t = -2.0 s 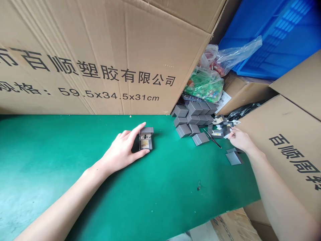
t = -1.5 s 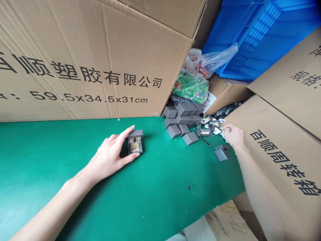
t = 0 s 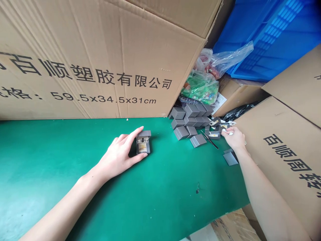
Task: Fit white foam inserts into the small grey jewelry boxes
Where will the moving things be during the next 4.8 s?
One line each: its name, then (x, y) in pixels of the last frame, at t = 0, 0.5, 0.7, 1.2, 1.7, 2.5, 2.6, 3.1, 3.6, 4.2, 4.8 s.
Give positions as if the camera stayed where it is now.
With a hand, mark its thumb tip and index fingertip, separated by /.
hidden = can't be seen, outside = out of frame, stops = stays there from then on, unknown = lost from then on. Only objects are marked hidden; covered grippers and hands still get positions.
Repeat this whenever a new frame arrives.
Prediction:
small grey hinged jewelry box: (143, 143) (143, 142) (143, 142) (144, 142) (143, 142) (142, 135) (143, 136) (151, 141) (153, 142) (154, 144) (153, 145)
white lid liner insert: (230, 133) (229, 133) (228, 132) (221, 131) (169, 142) (164, 140) (166, 139) (159, 146) (155, 149) (149, 147) (148, 149)
white slotted foam insert: hidden hidden hidden (208, 133) (151, 140) stops
left hand: (145, 153)/(141, 127) (146, 152)/(142, 126) (145, 153)/(141, 126) (146, 152)/(141, 126) (146, 152)/(141, 127) (147, 145)/(132, 121) (149, 147)/(137, 123) (156, 154)/(148, 130) (158, 154)/(153, 138) (155, 149)/(154, 138) (153, 150)/(154, 141)
right hand: (222, 132)/(226, 131) (223, 133)/(224, 133) (223, 134)/(226, 134) (212, 129)/(210, 129) (169, 128)/(160, 132) (163, 141)/(163, 137) (164, 140)/(164, 136) (159, 146)/(158, 146) (155, 149)/(152, 147) (154, 149)/(147, 147) (153, 151)/(145, 148)

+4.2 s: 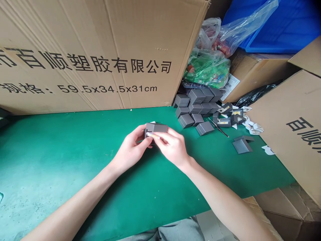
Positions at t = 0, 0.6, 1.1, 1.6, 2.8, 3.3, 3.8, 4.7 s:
left hand: (155, 136)/(156, 127) (154, 137)/(156, 130) (152, 137)/(154, 130) (143, 137)/(148, 128) (145, 140)/(154, 127) stops
right hand: (155, 136)/(149, 135) (155, 139)/(147, 136) (155, 140)/(145, 138) (155, 139)/(150, 136) (158, 138)/(149, 129) (160, 138)/(150, 129) stops

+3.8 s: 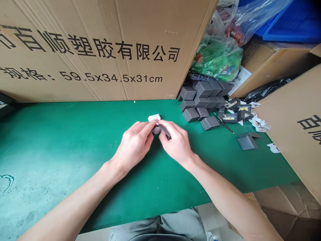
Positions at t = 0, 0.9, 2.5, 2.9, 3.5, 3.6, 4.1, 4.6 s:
small grey hinged jewelry box: (160, 129) (160, 129) (139, 116) (140, 117) (140, 117) (141, 118) (145, 121) (140, 118)
white lid liner insert: (157, 130) (157, 129) (138, 116) (140, 116) (141, 116) (141, 116) (146, 120) (143, 117)
left hand: (150, 131)/(158, 121) (150, 132)/(159, 120) (131, 116)/(133, 107) (131, 117)/(135, 108) (134, 118)/(137, 108) (135, 119)/(137, 108) (138, 121)/(141, 111) (139, 120)/(140, 112)

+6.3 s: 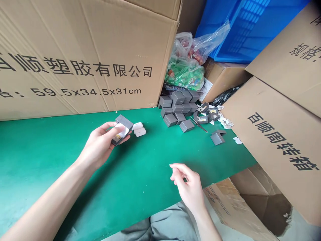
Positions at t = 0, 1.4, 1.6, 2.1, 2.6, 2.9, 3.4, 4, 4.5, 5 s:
small grey hinged jewelry box: (121, 131) (131, 137) stops
white lid liner insert: (121, 129) (132, 138) stops
left hand: (127, 126)/(119, 128) (126, 141)/(134, 129) (126, 139)/(131, 127) (127, 137)/(133, 131) (125, 137)/(131, 133) stops
right hand: (174, 169)/(169, 168) (139, 138)/(131, 125) (138, 137)/(134, 123) (139, 138)/(132, 124) (138, 136)/(132, 130) (139, 136)/(131, 130) (139, 137)/(132, 126) (139, 136)/(131, 130) stops

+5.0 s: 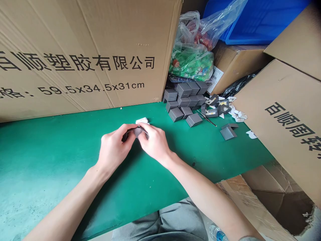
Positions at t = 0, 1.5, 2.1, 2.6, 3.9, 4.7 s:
small grey hinged jewelry box: (136, 132) (137, 132) (136, 132) (123, 122) (114, 118) (132, 122)
white lid liner insert: (137, 133) (138, 133) (138, 132) (126, 120) (116, 115) (131, 120)
white slotted foam insert: (142, 121) (142, 121) (142, 121) (142, 121) (140, 132) (138, 126)
left hand: (131, 133)/(135, 128) (132, 134)/(137, 128) (132, 135)/(138, 128) (121, 121)/(122, 115) (108, 120)/(117, 114) (127, 124)/(130, 116)
right hand: (143, 132)/(136, 124) (144, 132)/(136, 124) (144, 135)/(136, 124) (149, 121)/(144, 113) (143, 137)/(137, 125) (140, 133)/(135, 124)

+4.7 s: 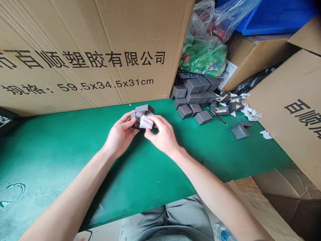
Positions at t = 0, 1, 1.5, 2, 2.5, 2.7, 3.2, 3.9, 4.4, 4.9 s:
small grey hinged jewelry box: (141, 118) (145, 119) (141, 117) (135, 117) (129, 118) (131, 119) (133, 122) (134, 121) (141, 120) (144, 118)
white lid liner insert: (140, 115) (143, 116) (139, 113) (134, 114) (129, 113) (130, 114) (133, 117) (134, 119) (141, 116) (142, 118)
white slotted foam insert: (146, 122) (144, 123) (139, 121) (136, 122) (129, 124) (131, 125) (134, 127) (135, 127) (141, 125) (144, 124)
left hand: (136, 119)/(139, 112) (137, 119)/(141, 112) (131, 118)/(137, 112) (132, 116)/(135, 114) (127, 114)/(137, 115) (129, 116)/(137, 117) (139, 117)/(142, 120) (141, 119)/(142, 120) (137, 119)/(144, 110) (144, 122)/(142, 108)
right hand: (149, 129)/(144, 120) (146, 129)/(143, 122) (143, 128)/(138, 122) (144, 124)/(144, 120) (142, 124)/(142, 126) (142, 124)/(142, 124) (142, 126)/(138, 126) (140, 129)/(139, 122) (148, 123)/(143, 123) (143, 126)/(145, 120)

